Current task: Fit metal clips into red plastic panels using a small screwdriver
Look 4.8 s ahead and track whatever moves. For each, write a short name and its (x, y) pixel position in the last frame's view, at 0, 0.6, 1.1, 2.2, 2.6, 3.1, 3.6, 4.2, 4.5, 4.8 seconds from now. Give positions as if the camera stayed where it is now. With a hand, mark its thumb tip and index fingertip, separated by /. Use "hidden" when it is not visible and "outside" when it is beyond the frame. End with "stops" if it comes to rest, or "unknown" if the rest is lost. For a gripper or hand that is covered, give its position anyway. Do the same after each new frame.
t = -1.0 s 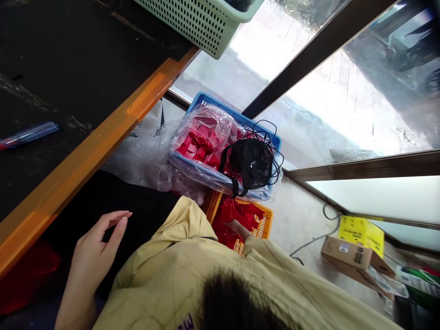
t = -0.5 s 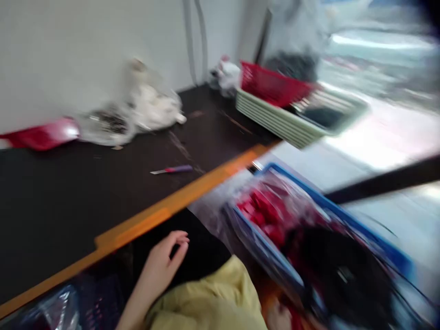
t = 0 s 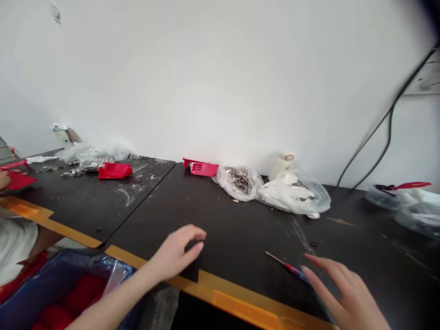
red plastic panel: (204, 170) (207, 169) (207, 177) (236, 253) (229, 245) (234, 246) (242, 259) (238, 256) (238, 251) (240, 249)
small screwdriver with translucent blue handle: (291, 270) (287, 264) (291, 265) (293, 261) (295, 260) (294, 260) (295, 259) (294, 260) (296, 260) (297, 271)
left hand: (202, 242)/(206, 238) (207, 172)/(207, 165) (207, 183)/(207, 170) (223, 263)/(228, 224) (217, 263)/(215, 224) (222, 267)/(213, 227) (231, 287)/(218, 238) (219, 264)/(227, 224) (214, 254)/(220, 216) (211, 216)/(203, 205)
right hand: (297, 268)/(299, 254) (285, 260)/(290, 265) (285, 260)/(289, 268) (282, 255)/(287, 263) (283, 255)/(288, 262) (283, 253)/(288, 262) (284, 254)/(288, 262) (283, 256)/(287, 261) (286, 253)/(288, 256) (292, 240)/(293, 239)

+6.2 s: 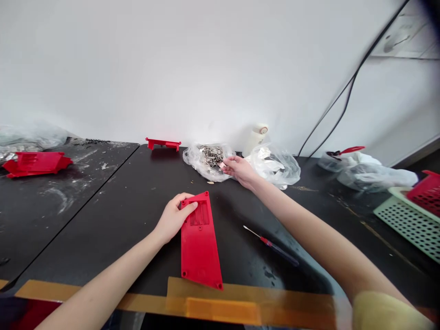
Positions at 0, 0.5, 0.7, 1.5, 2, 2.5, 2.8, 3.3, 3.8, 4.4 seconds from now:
red plastic panel: (200, 242) (204, 234) (204, 238) (208, 261) (210, 274) (215, 286) stops
small metal clip: (222, 166) hidden hidden hidden (249, 201) (246, 203) (228, 227) (223, 229) (218, 234) (219, 234)
left hand: (199, 201)/(198, 202) (197, 201)/(197, 196) (199, 202)/(201, 198) (209, 215)/(208, 214) (212, 221)/(214, 220) (216, 228)/(218, 228) (217, 230)/(220, 230) stops
right hand: (223, 159)/(221, 160) (243, 200)/(246, 196) (242, 204)/(242, 199) (238, 211)/(233, 204) (249, 197)/(245, 195) (244, 206)/(242, 200) (230, 228)/(226, 225) (226, 230)/(221, 230) (224, 233)/(221, 233) (226, 233)/(223, 236)

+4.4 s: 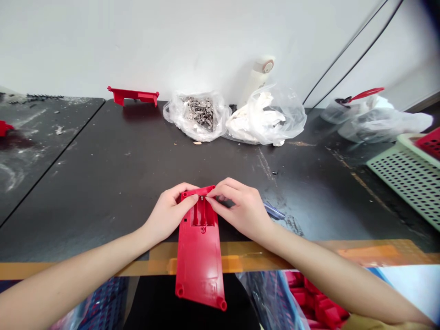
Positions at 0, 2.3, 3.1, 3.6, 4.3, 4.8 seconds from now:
left hand: (198, 194)/(203, 196) (202, 203)/(202, 201) (201, 206)/(205, 202) (203, 207)/(203, 196) (201, 203)/(195, 205) (197, 198)/(196, 208)
right hand: (211, 196)/(208, 199) (268, 107)/(269, 105) (213, 191)/(210, 191) (209, 193)/(207, 186) (204, 204)/(209, 204) (210, 210)/(201, 206)

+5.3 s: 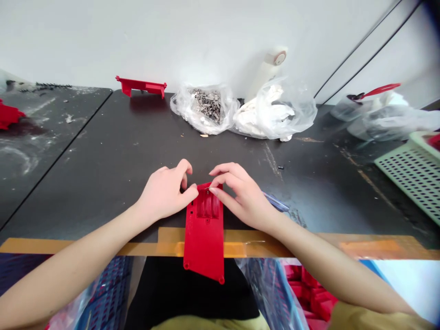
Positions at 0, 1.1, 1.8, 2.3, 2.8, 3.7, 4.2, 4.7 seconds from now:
red plastic panel: (205, 232) (206, 234) (206, 234) (205, 231) (213, 240) (202, 254) (193, 254) (192, 253)
small screwdriver with translucent blue handle: (270, 200) (270, 200) (270, 200) (272, 191) (275, 201) (251, 106) (222, 160) (211, 173)
small metal clip: hidden hidden hidden hidden hidden (187, 202) (191, 209) (193, 210)
left hand: (193, 185)/(193, 178) (198, 194)/(197, 194) (200, 194)/(198, 193) (206, 193)/(206, 190) (207, 198)/(202, 196) (183, 191)/(192, 190) (186, 196)/(196, 195) (189, 197)/(201, 203)
right hand: (213, 188)/(213, 190) (208, 189)/(207, 191) (218, 178)/(218, 177) (258, 191)/(265, 191) (270, 202)/(254, 181) (254, 92)/(267, 96) (192, 138)/(215, 171) (178, 167)/(205, 186)

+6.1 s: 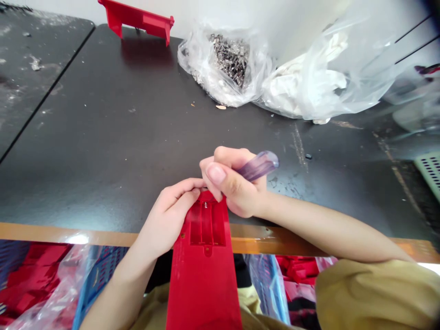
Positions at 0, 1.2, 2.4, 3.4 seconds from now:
small screwdriver with translucent blue handle: (242, 174) (259, 180) (252, 172) (256, 185)
right hand: (201, 170)/(230, 187) (230, 169)/(249, 191) (220, 157)/(250, 181) (224, 162)/(252, 191)

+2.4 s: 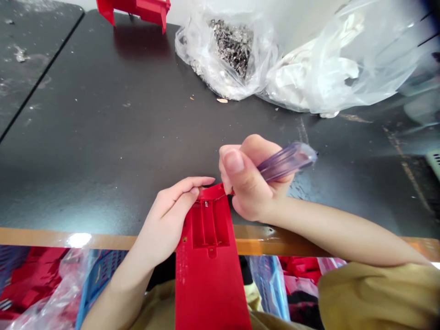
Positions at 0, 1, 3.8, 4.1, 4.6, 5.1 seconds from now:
red plastic panel: (210, 262) (208, 265) (204, 213) (204, 226) (182, 227) (176, 231)
small screwdriver with translucent blue handle: (260, 174) (264, 188) (240, 164) (240, 157) (226, 155) (220, 160)
small white plastic piece: hidden hidden (193, 205) (199, 195) (182, 187) (181, 192)
left hand: (200, 186)/(216, 182) (200, 186)/(216, 183) (186, 209)/(190, 213) (190, 199)/(193, 209) (171, 187)/(176, 207) (171, 190)/(175, 209)
right hand: (222, 157)/(256, 183) (227, 163)/(258, 194) (217, 141)/(234, 170) (221, 135)/(224, 166) (208, 137)/(217, 161) (192, 137)/(214, 171)

